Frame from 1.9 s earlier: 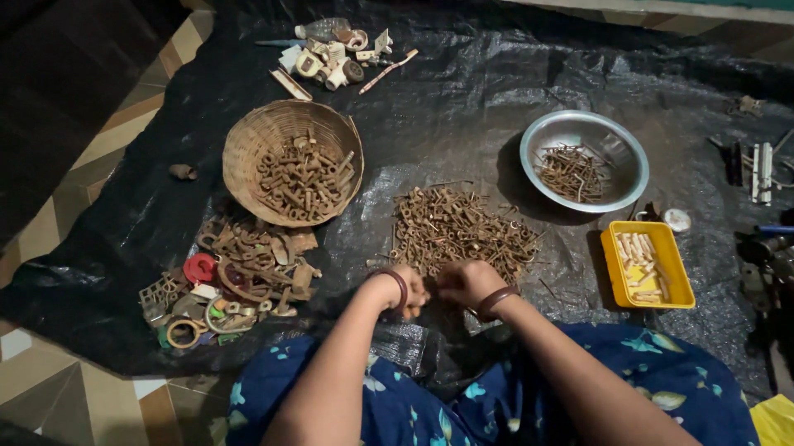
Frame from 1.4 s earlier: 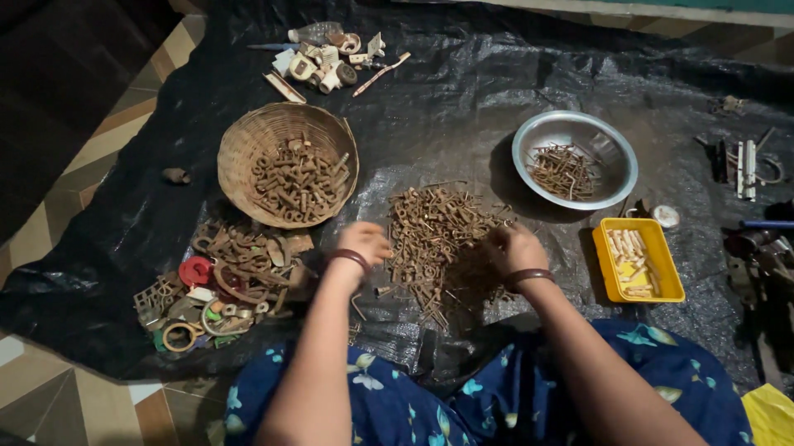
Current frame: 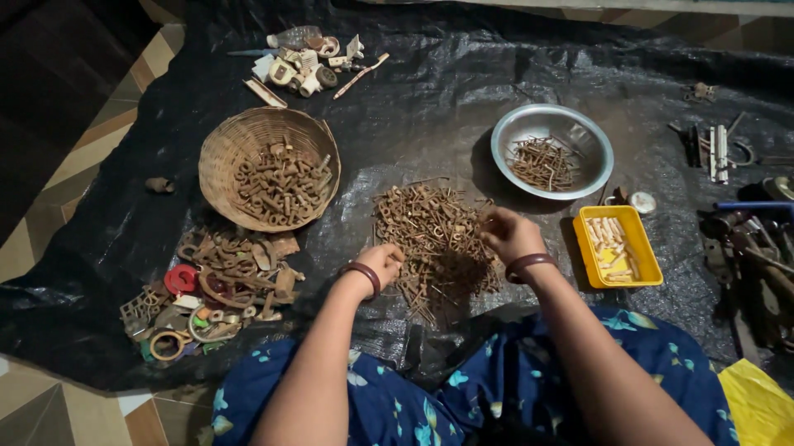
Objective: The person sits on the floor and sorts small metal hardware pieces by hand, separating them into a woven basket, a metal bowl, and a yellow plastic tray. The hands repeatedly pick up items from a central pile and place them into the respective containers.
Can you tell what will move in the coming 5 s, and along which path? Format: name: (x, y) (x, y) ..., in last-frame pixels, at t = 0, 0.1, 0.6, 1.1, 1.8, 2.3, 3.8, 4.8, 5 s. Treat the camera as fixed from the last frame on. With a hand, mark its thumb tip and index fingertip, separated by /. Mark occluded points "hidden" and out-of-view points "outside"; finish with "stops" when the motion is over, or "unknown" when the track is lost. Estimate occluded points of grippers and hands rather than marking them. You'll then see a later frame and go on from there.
right hand: (482, 235)/(481, 222) (482, 232)/(480, 218) (570, 187)/(570, 180) (526, 244)/(527, 238) (497, 250)/(503, 244) (462, 244)/(468, 225) (492, 264)/(495, 258) (531, 278)/(533, 271) (536, 262)/(541, 258)

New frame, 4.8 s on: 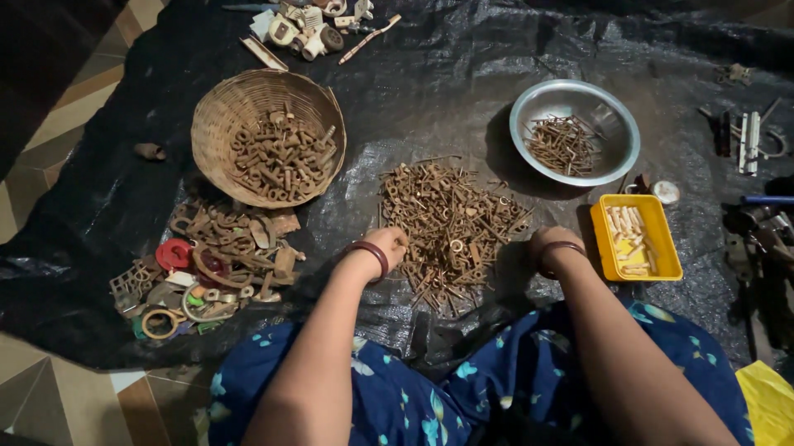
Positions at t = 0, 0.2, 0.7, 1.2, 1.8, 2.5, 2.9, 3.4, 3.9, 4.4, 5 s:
left hand: (402, 249)/(403, 243) (404, 249)/(404, 244) (406, 248)/(407, 243) (406, 245)/(406, 240) (403, 248)/(404, 242) (404, 246)/(403, 242) (394, 239)/(393, 239) (380, 236)/(374, 230) (377, 239)/(376, 234) (377, 235)/(371, 229) (380, 245)/(366, 230)
right hand: (541, 264)/(542, 256) (546, 248)/(551, 243) (558, 262)/(567, 258) (527, 248)/(519, 238) (521, 227)/(534, 219) (525, 228)/(540, 205) (479, 253)/(482, 247) (413, 220)/(407, 210) (416, 248)/(412, 238) (425, 258)/(425, 253) (387, 253)/(387, 242)

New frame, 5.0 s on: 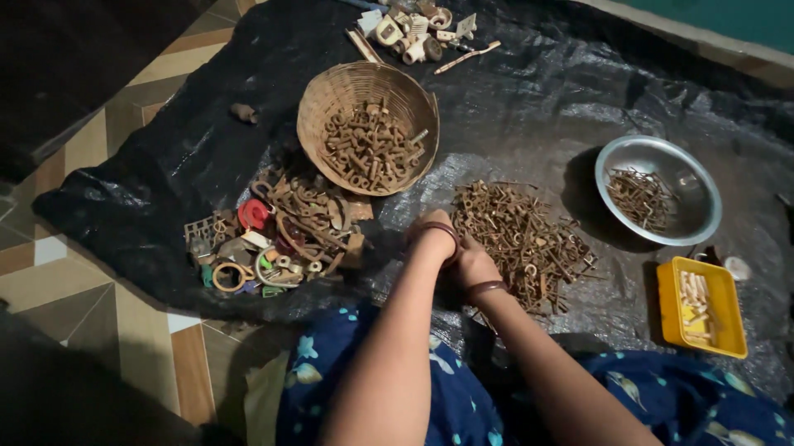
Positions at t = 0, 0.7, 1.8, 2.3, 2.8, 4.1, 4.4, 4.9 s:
left hand: (454, 249)/(440, 232) (440, 233)/(435, 227) (391, 187)/(374, 188) (385, 175)/(379, 170) (395, 173)/(378, 162) (442, 220)/(445, 210) (465, 270)/(469, 263) (470, 274)/(478, 267)
right hand: (450, 260)/(450, 250) (491, 268)/(503, 272) (427, 195)/(425, 153) (418, 175)/(426, 148) (406, 188)/(405, 186) (559, 289)/(558, 263) (555, 288)/(549, 265) (533, 291)/(523, 267)

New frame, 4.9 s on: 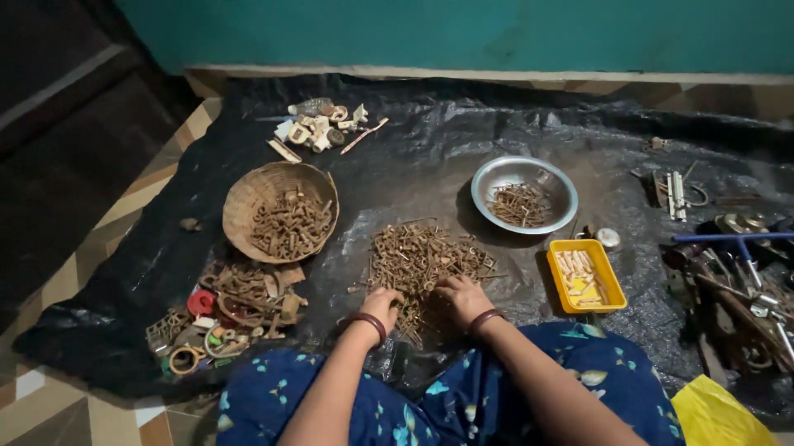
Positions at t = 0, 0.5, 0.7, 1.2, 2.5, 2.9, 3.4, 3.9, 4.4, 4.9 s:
long pale metal nail: hidden hidden hidden hidden (480, 240) (533, 186) (525, 197) (515, 212) stops
left hand: (394, 309)/(400, 301) (402, 305)/(409, 297) (401, 303)/(409, 297) (408, 301)/(415, 289) (413, 292)/(418, 270) (411, 290)/(409, 258) (407, 293)/(408, 268) (392, 282)/(375, 265) (358, 271)/(355, 275) (361, 268)/(351, 261)
right hand: (447, 309)/(434, 291) (441, 302)/(427, 289) (438, 301)/(424, 289) (450, 274)/(449, 259) (491, 251)/(486, 242) (542, 211)/(540, 201) (537, 208)/(539, 204) (448, 237)/(448, 240) (371, 215)/(366, 210) (396, 271)/(389, 255)

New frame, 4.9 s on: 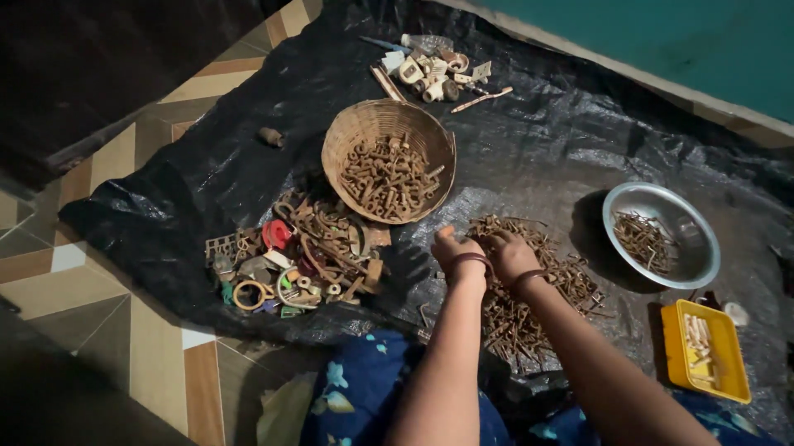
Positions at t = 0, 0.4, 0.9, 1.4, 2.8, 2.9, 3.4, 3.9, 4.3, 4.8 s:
left hand: (463, 241)/(450, 230) (473, 237)/(457, 226) (455, 231)/(441, 223) (489, 240)/(493, 231) (503, 286)/(505, 284) (503, 285)/(506, 283) (500, 280)/(502, 276) (499, 278)/(502, 274) stops
right hand: (488, 255)/(484, 234) (474, 256)/(477, 238) (483, 212)/(483, 200) (532, 255)/(539, 236) (569, 278)/(560, 268) (551, 284)/(537, 267) (561, 293)/(567, 290) (670, 264)/(674, 255) (550, 256)/(552, 241) (545, 245)/(547, 240)

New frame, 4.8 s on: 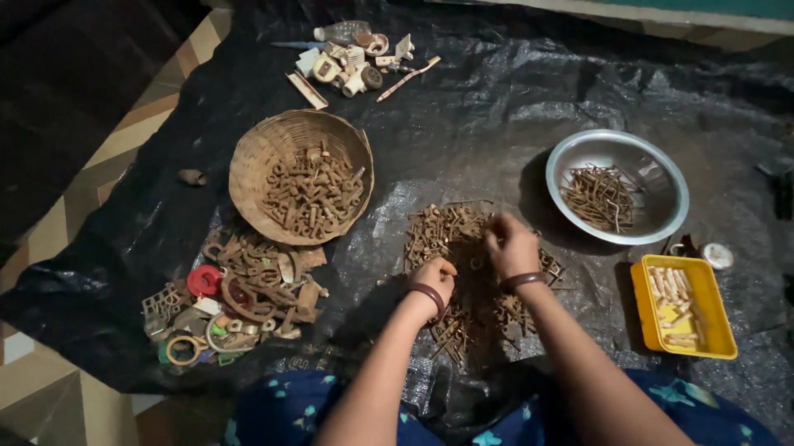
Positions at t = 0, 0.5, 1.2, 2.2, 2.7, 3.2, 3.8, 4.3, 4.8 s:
left hand: (447, 276)/(450, 273) (452, 287)/(447, 281) (453, 279)/(453, 277) (450, 288)/(447, 283) (451, 298)/(442, 282) (449, 290)/(446, 283) (461, 288)/(447, 273) (445, 287)/(438, 274) (441, 279)/(438, 272)
right hand: (487, 235)/(489, 229) (477, 202)/(469, 186) (487, 256)/(482, 247) (437, 235)/(431, 225) (444, 244)/(440, 232) (428, 205)/(425, 200) (438, 236)/(433, 223) (434, 238)/(435, 226) (498, 275)/(494, 262)

